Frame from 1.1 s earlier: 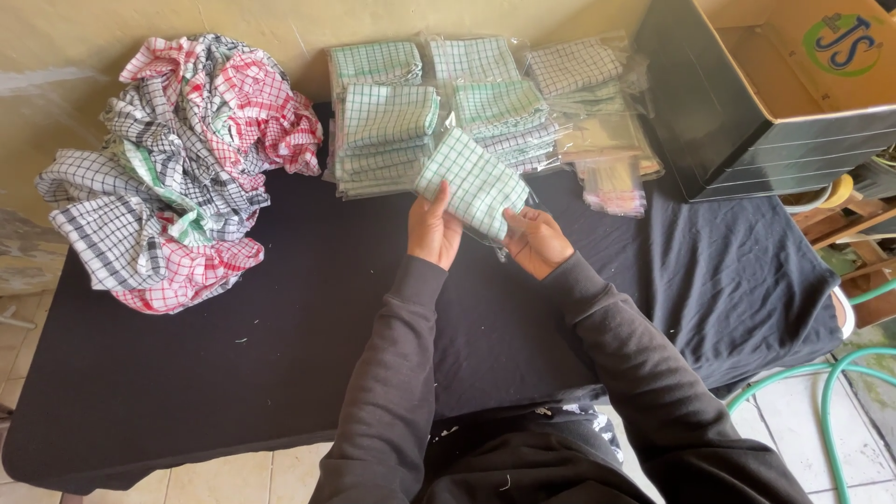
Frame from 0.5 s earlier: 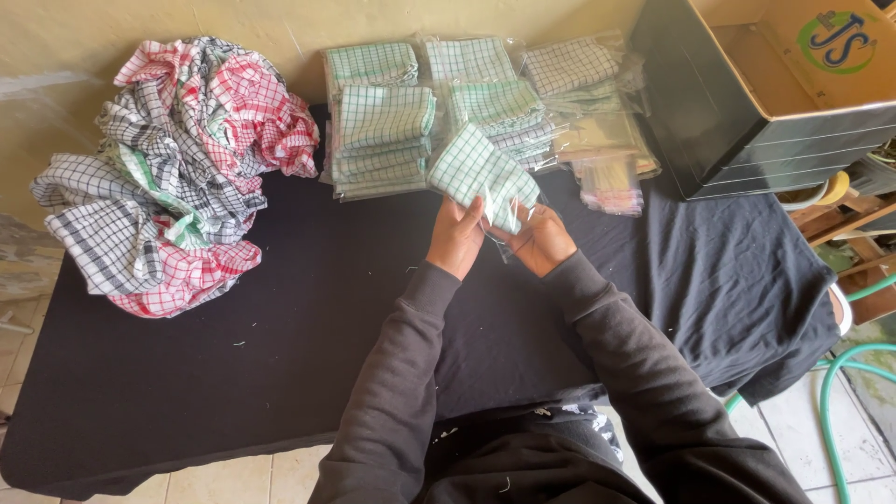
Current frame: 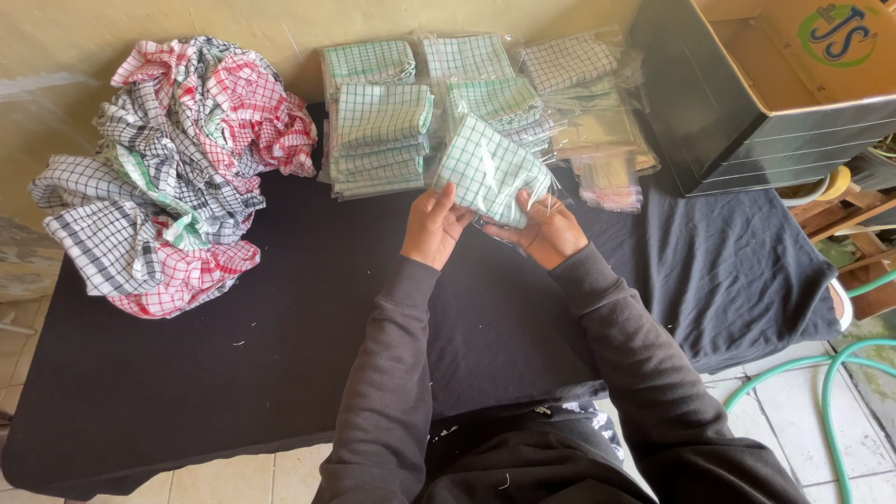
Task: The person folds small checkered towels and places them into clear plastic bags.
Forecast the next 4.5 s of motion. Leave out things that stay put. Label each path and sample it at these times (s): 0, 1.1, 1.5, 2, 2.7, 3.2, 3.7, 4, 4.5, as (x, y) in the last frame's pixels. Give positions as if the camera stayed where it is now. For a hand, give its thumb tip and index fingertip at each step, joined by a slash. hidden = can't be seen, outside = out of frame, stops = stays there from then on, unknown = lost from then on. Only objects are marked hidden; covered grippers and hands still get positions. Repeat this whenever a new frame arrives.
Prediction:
green checkered towel in clear plastic bag: (491, 174) (493, 190) (485, 200) (488, 200) (471, 226) (473, 220) (463, 177) (476, 176) (482, 202)
left hand: (453, 186)/(464, 175) (451, 200)/(463, 179) (446, 196)/(451, 185) (468, 214)/(459, 186) (454, 222)/(447, 210) (463, 222)/(460, 201) (450, 198)/(436, 164) (394, 208)/(438, 164) (457, 188)/(454, 159)
right hand: (520, 190)/(507, 190) (526, 192)/(520, 187) (515, 205)/(511, 196) (505, 208)/(506, 189) (507, 223)/(513, 210) (512, 216)/(516, 211) (523, 192)/(541, 154) (529, 158)/(537, 151) (509, 184)/(517, 176)

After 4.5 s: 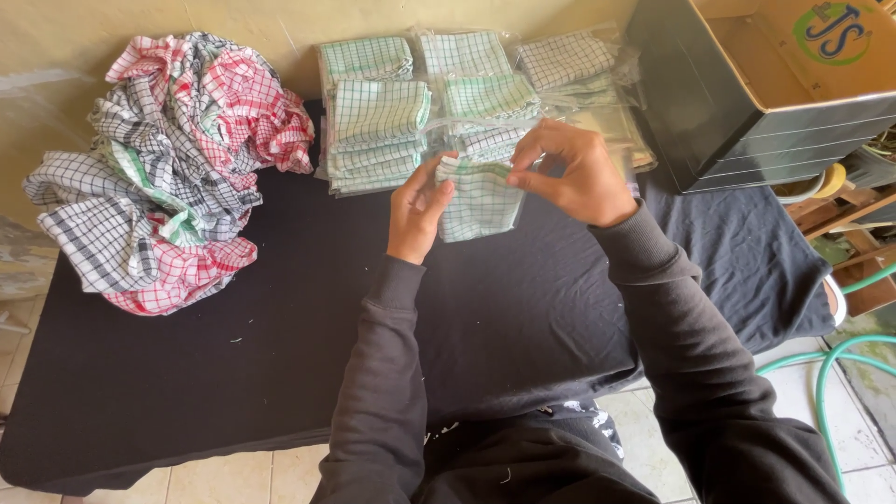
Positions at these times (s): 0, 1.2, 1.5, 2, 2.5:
green checkered towel in clear plastic bag: (479, 197) (532, 172) (639, 52) (557, 37) (557, 37)
left hand: (454, 183)/(451, 154) (450, 178)/(455, 166) (458, 191)/(466, 185) (471, 206)/(477, 201) (473, 217)/(475, 207)
right hand: (506, 179)/(514, 171) (556, 156)/(574, 155) (675, 41)/(680, 64) (604, 47)/(623, 54) (606, 128)/(603, 114)

